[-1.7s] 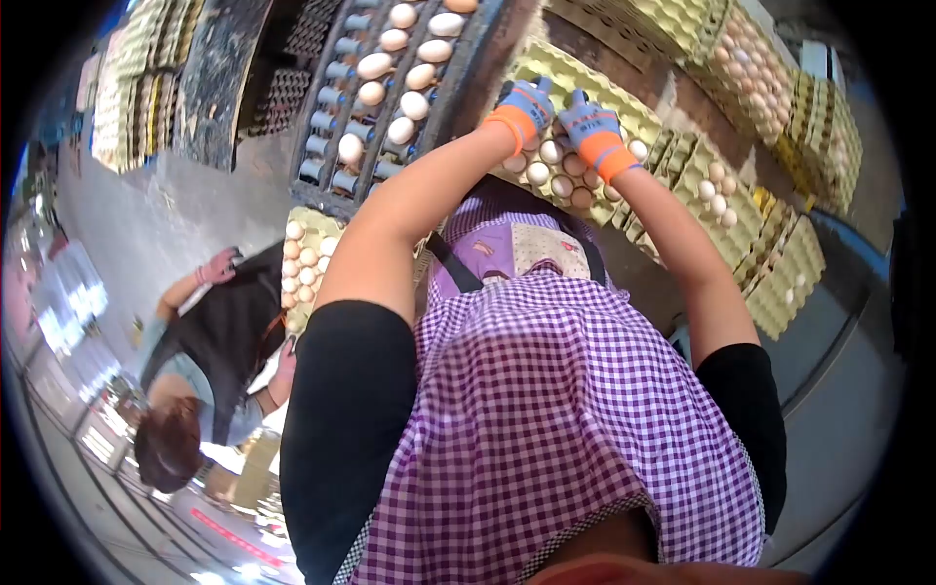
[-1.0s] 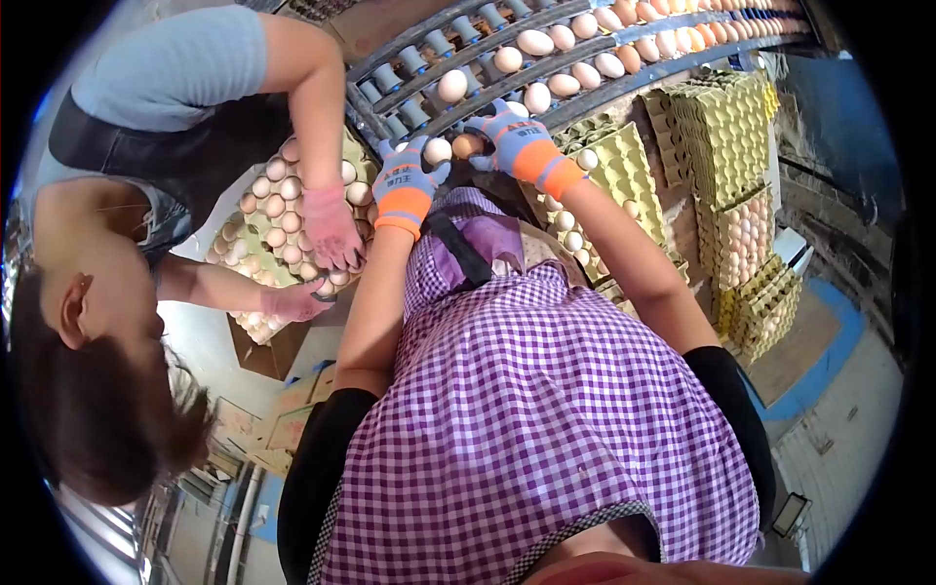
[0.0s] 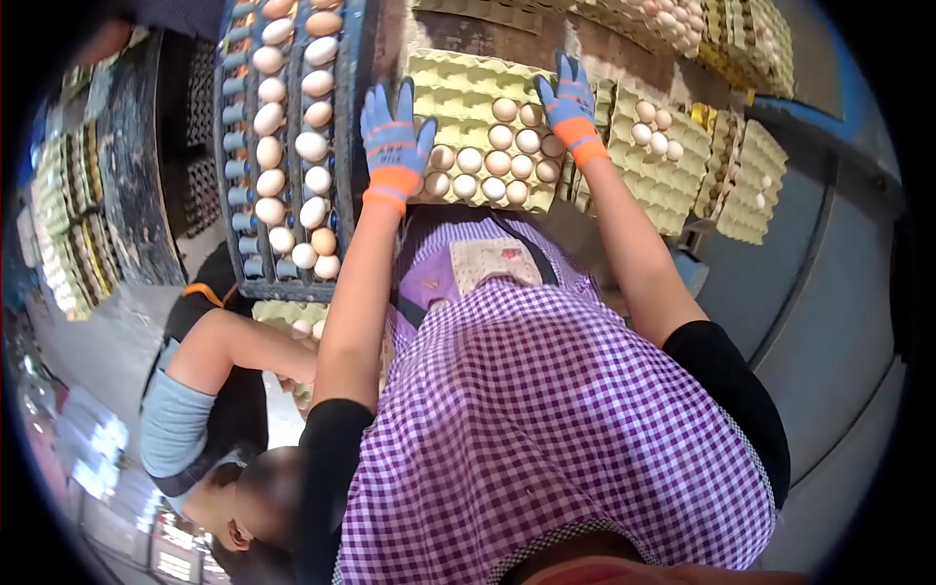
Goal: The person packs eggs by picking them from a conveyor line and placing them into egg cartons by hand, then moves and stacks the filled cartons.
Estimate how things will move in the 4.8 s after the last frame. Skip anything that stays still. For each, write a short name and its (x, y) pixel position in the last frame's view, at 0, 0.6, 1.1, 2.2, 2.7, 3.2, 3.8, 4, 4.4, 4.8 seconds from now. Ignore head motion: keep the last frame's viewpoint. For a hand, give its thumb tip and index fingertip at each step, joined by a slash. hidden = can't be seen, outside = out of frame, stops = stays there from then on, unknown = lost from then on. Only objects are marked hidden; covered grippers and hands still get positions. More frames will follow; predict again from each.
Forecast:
left hand: (425, 124)/(402, 87) (463, 115)/(458, 92) (487, 130)/(486, 103) (496, 151)/(484, 125) (322, 292)/(300, 286) (267, 257)/(245, 260) (295, 321)/(269, 324) (314, 302)/(284, 303) (326, 302)/(289, 303) (320, 274)/(281, 268)
right hand: (532, 86)/(549, 61) (554, 109)/(551, 89) (539, 148)/(538, 131) (532, 151)/(525, 124) (493, 148)/(489, 124) (440, 202)/(427, 173) (333, 289)/(309, 291) (283, 270)/(264, 270) (227, 183)/(210, 173) (227, 149)/(207, 141)

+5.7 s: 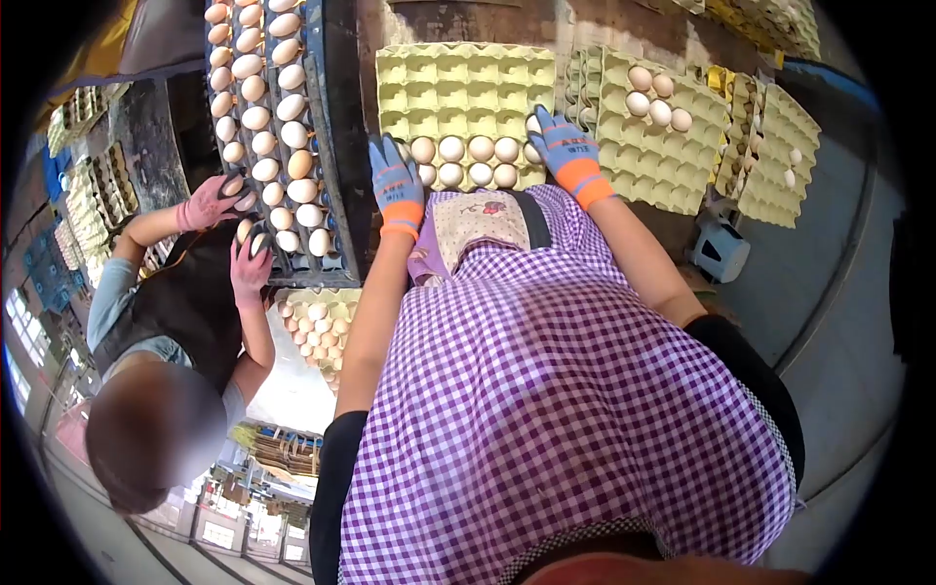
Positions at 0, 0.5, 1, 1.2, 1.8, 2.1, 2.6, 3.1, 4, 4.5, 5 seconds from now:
pair of cream eggs: hidden hidden hidden hidden hidden hidden hidden (401, 190) (380, 276) (338, 279) hidden
left hand: (410, 159)/(385, 134) (399, 136)/(404, 135) (428, 174)/(431, 157) (425, 172)/(425, 144) (388, 209)/(384, 201) (389, 207)/(368, 186) (411, 205)/(405, 173) (408, 201)/(394, 174) (368, 276)/(379, 253) (345, 277)/(322, 280) (310, 280)/(289, 285)
right hand: (532, 137)/(539, 113) (504, 145)/(506, 130) (558, 143)/(567, 130) (783, 149)/(789, 164) (499, 138)/(494, 119) (443, 158)/(439, 147) (662, 158)/(661, 154) (779, 159)/(780, 156) (514, 160)/(504, 156) (469, 193)/(463, 187) (462, 193)/(457, 186)

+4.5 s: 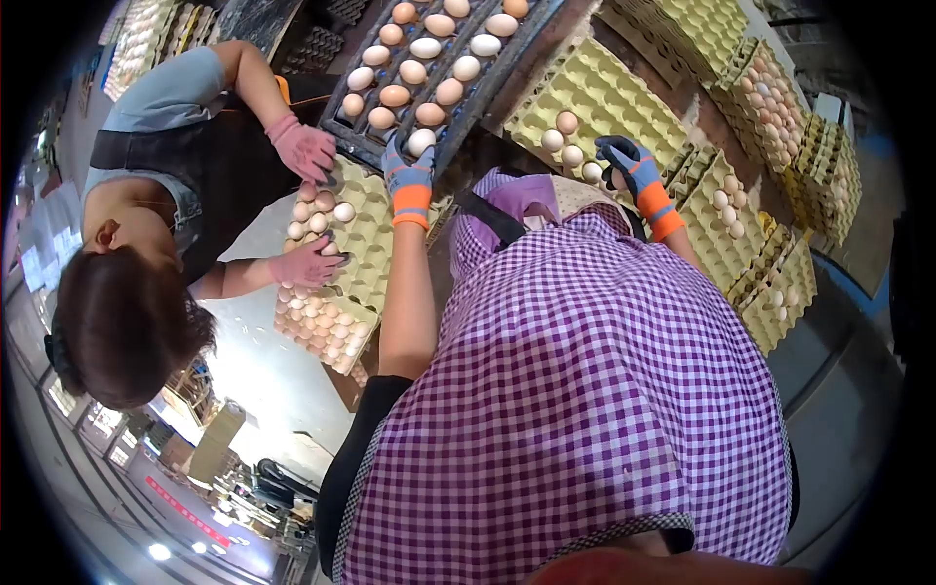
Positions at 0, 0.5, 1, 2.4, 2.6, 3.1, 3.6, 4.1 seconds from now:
white egg: (572, 155) (572, 155) (572, 155) (572, 155) (572, 155) (545, 155) (511, 157) (497, 153)
pair of pale eggs: hidden hidden (635, 179) (665, 191) (657, 188) hidden hidden hidden
left hand: (427, 146)/(401, 134) (398, 121)/(373, 111) (566, 153)/(582, 131) (574, 134)/(587, 119) (586, 128)/(591, 120) (584, 159)/(581, 154) (503, 163)/(499, 147) (491, 157)/(491, 149)
right hand: (604, 147)/(598, 142) (603, 142)/(596, 137) (633, 189)/(647, 169) (674, 181)/(667, 164) (645, 194)/(646, 178) (613, 209)/(621, 183) (622, 199)/(624, 179) (624, 193)/(626, 164)

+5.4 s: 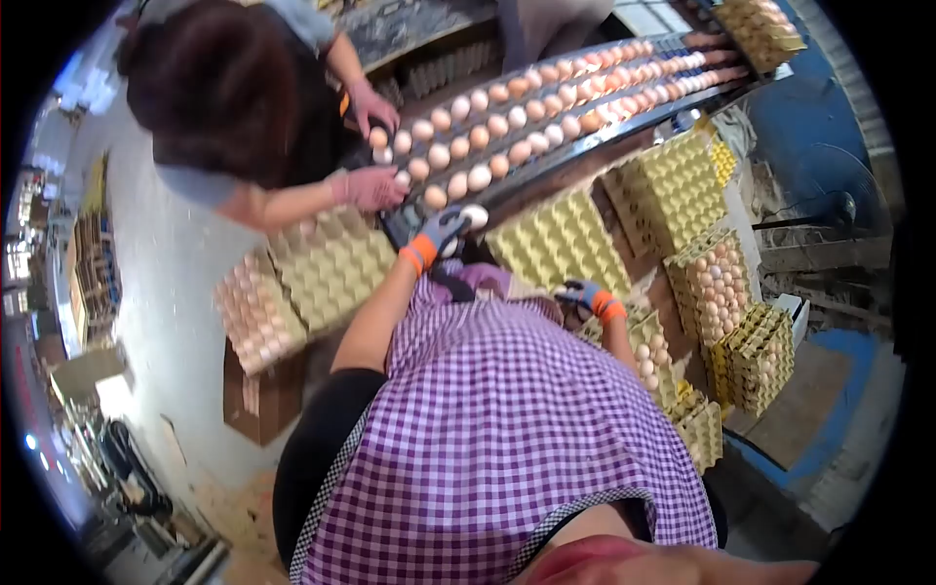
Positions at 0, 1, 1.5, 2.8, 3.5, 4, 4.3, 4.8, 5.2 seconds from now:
white egg: (474, 216) (419, 223) hidden hidden hidden hidden hidden hidden hidden
left hand: (465, 219)/(465, 211) (424, 233)/(412, 216) (402, 187)/(393, 166) (429, 191)/(421, 169) (425, 217)/(401, 195) (398, 200)/(377, 178) (429, 228)/(421, 199) (413, 218)/(405, 199) (511, 270)/(517, 244)
right hand: (557, 295)/(563, 286) (559, 291)/(563, 290) (555, 294)/(563, 288) (503, 185)/(486, 185) (391, 161)/(405, 146) (394, 165)/(397, 155) (427, 209)/(428, 199) (549, 269)/(542, 264) (577, 326)/(597, 311)

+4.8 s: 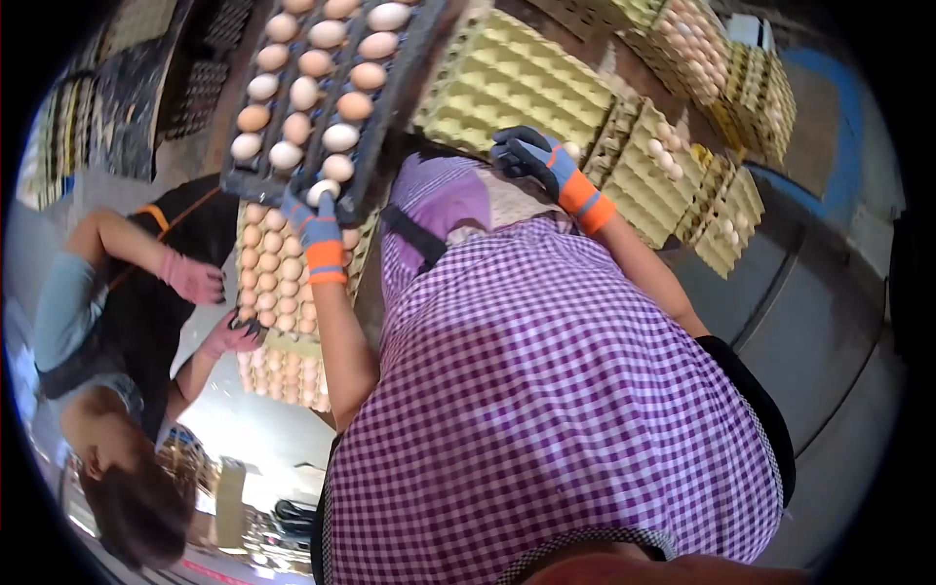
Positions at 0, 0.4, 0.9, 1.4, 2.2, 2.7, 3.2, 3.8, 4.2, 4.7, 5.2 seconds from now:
green pulp egg tray: (518, 91) (518, 91) (518, 91) (518, 91) (518, 91) (537, 112) (668, 113) outside outside outside hidden
green pulp tray full of eggs: hidden hidden hidden hidden hidden hidden (540, 115) (540, 115) (540, 115) (540, 115) (557, 86)
white egg: hidden (520, 151) (518, 153) (553, 164) hidden hidden hidden hidden hidden hidden hidden
white egg: (570, 152) (570, 152) (599, 147) hidden hidden hidden hidden hidden hidden hidden hidden
left hand: (322, 191)/(297, 180) (468, 170)/(454, 138) (507, 161)/(525, 138) (514, 168)/(526, 142) (570, 154)/(575, 126) (482, 120)/(455, 94) (703, 253)/(714, 195) (497, 197)/(490, 179) (490, 199)/(483, 183) (494, 184)/(480, 171) (460, 132)/(444, 105)
right hand: (512, 145)/(499, 140) (571, 165)/(584, 135) (611, 144)/(597, 136) (564, 152)/(553, 145) (752, 203)/(766, 209) (619, 154)/(631, 133) (700, 197)/(703, 152) outside outside (553, 124)/(562, 91) (554, 152)/(556, 123)

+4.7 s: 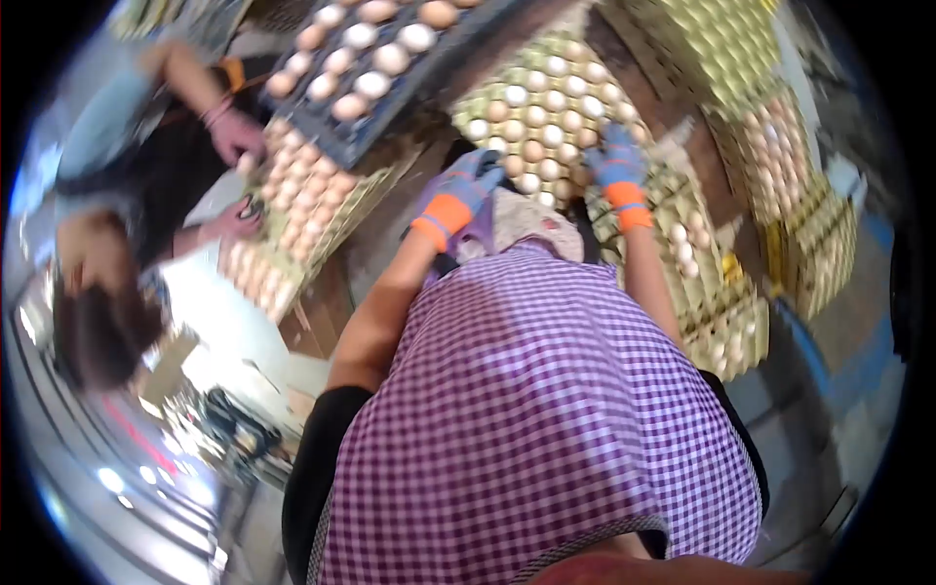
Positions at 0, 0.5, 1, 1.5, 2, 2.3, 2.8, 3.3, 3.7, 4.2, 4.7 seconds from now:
green pulp tray full of eggs: (550, 120) (586, 108) (576, 124) (566, 127) (586, 115) (570, 114) (567, 124) (563, 124) (554, 131) stops
handful of pale eggs: hidden hidden hidden hidden hidden hidden hidden (634, 125) (638, 127) (644, 129) (627, 92)
handful of white eggs: hidden hidden hidden hidden hidden hidden hidden (574, 57) (577, 61) (581, 67) (570, 91)
left hand: (499, 173)/(495, 156) (496, 114)/(494, 84) (497, 99)/(482, 81) (506, 88)/(481, 88) (558, 136)/(523, 95) (530, 104)/(496, 82) (514, 81)/(500, 69) (534, 81)/(528, 51) (622, 81)/(642, 59) (598, 67)/(608, 57) (572, 80)/(586, 75)
right hand: (592, 149)/(618, 124) (577, 175)/(594, 150) (590, 179)/(613, 177) (607, 178)/(599, 173) (611, 173)/(596, 165) (612, 178)/(598, 172) (611, 184)/(604, 184) (617, 169)/(637, 169) (653, 117)/(677, 110) (642, 125)/(657, 114) (613, 101)/(628, 83)

